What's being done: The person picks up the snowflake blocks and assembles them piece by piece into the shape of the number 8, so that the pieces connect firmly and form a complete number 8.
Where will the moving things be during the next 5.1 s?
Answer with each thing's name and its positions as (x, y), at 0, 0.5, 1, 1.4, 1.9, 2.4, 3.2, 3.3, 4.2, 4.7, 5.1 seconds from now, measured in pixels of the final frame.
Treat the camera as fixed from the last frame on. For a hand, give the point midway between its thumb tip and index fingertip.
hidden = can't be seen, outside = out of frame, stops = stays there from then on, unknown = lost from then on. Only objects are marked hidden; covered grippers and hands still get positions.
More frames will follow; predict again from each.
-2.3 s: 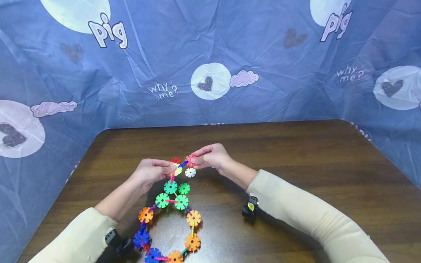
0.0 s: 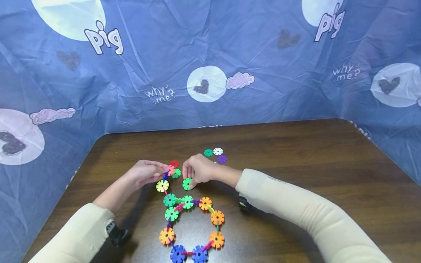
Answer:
multicolored snowflake block assembly: (186, 209) (190, 210) (192, 209) (191, 209) (203, 210) (201, 210) (198, 209) (199, 209) (200, 211) (198, 210) (197, 210)
light green snowflake block: (187, 183) (188, 163) (186, 164) (185, 165) (188, 163) (186, 164) stops
white snowflake block: (188, 175) (188, 175) (188, 175) (188, 175) (188, 175) (188, 175) (194, 176) (198, 175) (194, 162) stops
left hand: (169, 168) (176, 166) (177, 165) (178, 165) stops
right hand: (186, 181) (188, 162) (188, 161) (187, 161) (189, 160) (189, 167) (193, 174) (195, 173) (195, 160) stops

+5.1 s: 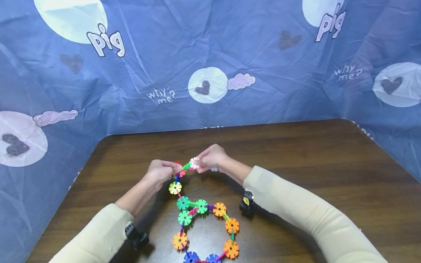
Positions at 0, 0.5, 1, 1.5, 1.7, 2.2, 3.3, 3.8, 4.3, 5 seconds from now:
multicolored snowflake block assembly: (199, 211) (199, 210) (202, 210) (203, 213) (203, 212) (216, 199) (228, 203) stops
light green snowflake block: (187, 167) (188, 164) (192, 163) (192, 168) (192, 167) (190, 160) (192, 178) stops
white snowflake block: (195, 163) (196, 160) (200, 158) (199, 163) (198, 162) (194, 153) (195, 169) stops
pale gray snowflake block: (214, 169) (214, 169) (214, 169) (214, 169) (214, 169) (214, 169) (214, 169) (214, 169) (213, 171) (201, 171)
left hand: (182, 167) (182, 164) (187, 164) (187, 167) (187, 166) (184, 163) (192, 166) stops
right hand: (194, 162) (195, 159) (198, 158) (198, 162) (197, 161) (196, 151) (197, 166) (207, 164) (211, 168) (202, 170)

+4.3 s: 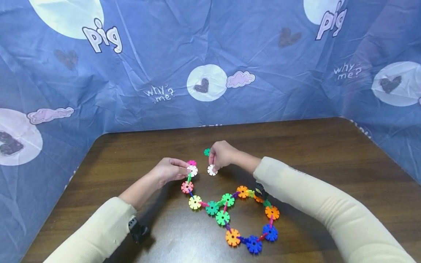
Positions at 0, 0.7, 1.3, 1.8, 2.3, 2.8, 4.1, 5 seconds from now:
multicolored snowflake block assembly: (227, 202) (226, 202) (226, 202) (224, 201) (237, 200) (236, 186) (233, 189) (234, 189)
light green snowflake block: (189, 179) (189, 179) (188, 179) (187, 177) (193, 180) (196, 185) (192, 187) (192, 187)
pale gray snowflake block: (212, 169) (200, 170) (199, 166) (197, 165) (197, 165) (198, 168) stops
purple snowflake block: hidden hidden hidden hidden hidden hidden (221, 159) (205, 164)
right hand: (210, 167) (201, 169) (200, 165) (198, 163) (197, 163) (198, 166) (219, 159) (203, 161)

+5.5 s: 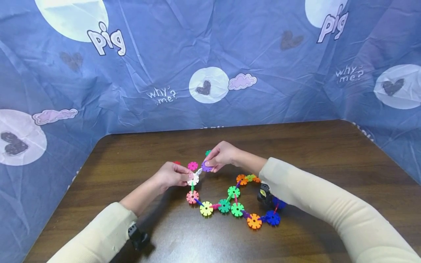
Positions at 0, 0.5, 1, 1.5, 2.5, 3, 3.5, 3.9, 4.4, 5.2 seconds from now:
light green snowflake block: (193, 188) (192, 189) (197, 191) (197, 199) (194, 204) stops
white snowflake block: (193, 179) (192, 180) (195, 182) (195, 190) (190, 196) stops
pale gray snowflake block: (199, 172) (198, 173) (200, 175) (199, 181) (193, 186) stops
purple snowflake block: (207, 167) (206, 169) (205, 168) (203, 174) (196, 179) stops
white snowflake block: (219, 153) (219, 153) (219, 153) (219, 153) (219, 153) (221, 154) (222, 164) (205, 172) (203, 174) (202, 174)
right hand: (204, 163) (201, 165) (201, 163) (203, 168) (215, 148) (219, 154) (219, 162) (205, 169) (203, 172) (203, 173)

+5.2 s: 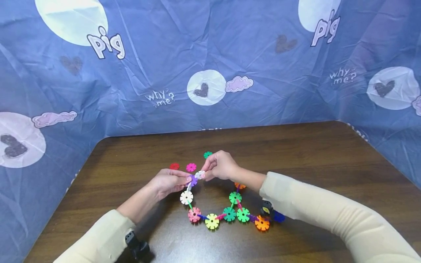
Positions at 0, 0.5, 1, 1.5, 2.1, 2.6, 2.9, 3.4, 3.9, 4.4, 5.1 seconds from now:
multicolored snowflake block assembly: (235, 198) (234, 197) (235, 202) (229, 201) (229, 201) (229, 201) (229, 201) (232, 201) (228, 203) (226, 205) (224, 204)
light green snowflake block: (190, 206) (188, 205) (191, 213) (184, 215) (185, 214) (185, 214) (185, 213) (188, 213) (184, 221) (183, 228) (181, 230)
white snowflake block: (186, 197) (185, 197) (186, 205) (180, 206) (180, 206) (181, 204) (181, 203) (184, 205) (179, 212) (177, 220) (175, 222)
pale gray snowflake block: (189, 188) (187, 187) (189, 195) (182, 196) (183, 195) (183, 195) (184, 194) (186, 194) (180, 201) (177, 209) (175, 211)
purple snowflake block: (192, 180) (191, 179) (191, 187) (185, 188) (186, 188) (187, 187) (188, 186) (189, 186) (182, 193) (178, 199) (175, 202)
white snowflake block: (200, 175) (197, 175) (198, 182) (191, 183) (193, 182) (193, 181) (193, 180) (194, 180) (188, 187) (184, 193) (181, 194)
teal snowflake block: (208, 155) (208, 155) (208, 155) (208, 155) (209, 164) (203, 173) (202, 175) (201, 175) (195, 181) (191, 187) (188, 187)
left hand: (192, 175) (190, 175) (193, 182) (186, 183) (187, 182) (187, 182) (188, 181) (189, 181) (192, 175) (191, 181) (187, 182)
right hand: (201, 173) (198, 174) (200, 175) (206, 151) (208, 163) (200, 169) (200, 172) (199, 171) (197, 175) (195, 170) (191, 167)

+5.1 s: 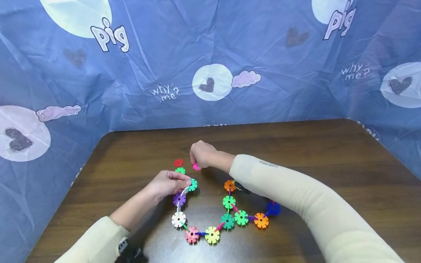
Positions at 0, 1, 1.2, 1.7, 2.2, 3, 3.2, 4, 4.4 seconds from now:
multicolored snowflake block assembly: (228, 202) (228, 203) (229, 203) (231, 200) (227, 201) (215, 203) stops
light green snowflake block: (185, 227) (185, 226) (185, 226) (188, 224) (186, 229) (173, 234) stops
white snowflake block: (179, 219) (179, 219) (179, 218) (181, 216) (179, 222) (165, 228) stops
pale gray snowflake block: (179, 208) (179, 208) (179, 208) (180, 205) (178, 211) (165, 216) stops
purple snowflake block: (179, 199) (180, 200) (180, 199) (179, 196) (178, 202) (164, 208) stops
white snowflake block: (185, 191) (185, 192) (185, 191) (184, 188) (182, 193) (169, 199) stops
teal snowflake block: (192, 185) (192, 185) (192, 184) (190, 180) (189, 186) (177, 191) stops
magenta snowflake block: (197, 167) (202, 183) (200, 181) (197, 176) (195, 183) (185, 189) stops
light green snowflake block: (180, 171) (180, 171) (180, 171) (180, 171) (180, 171) (182, 174) (186, 176) (194, 179) (197, 182)
left hand: (191, 179) (191, 179) (192, 179) (190, 177) (189, 182) (179, 186) stops
right hand: (195, 164) (201, 180) (200, 180) (197, 176) (194, 182) (183, 170) (188, 172) (195, 176) (196, 179)

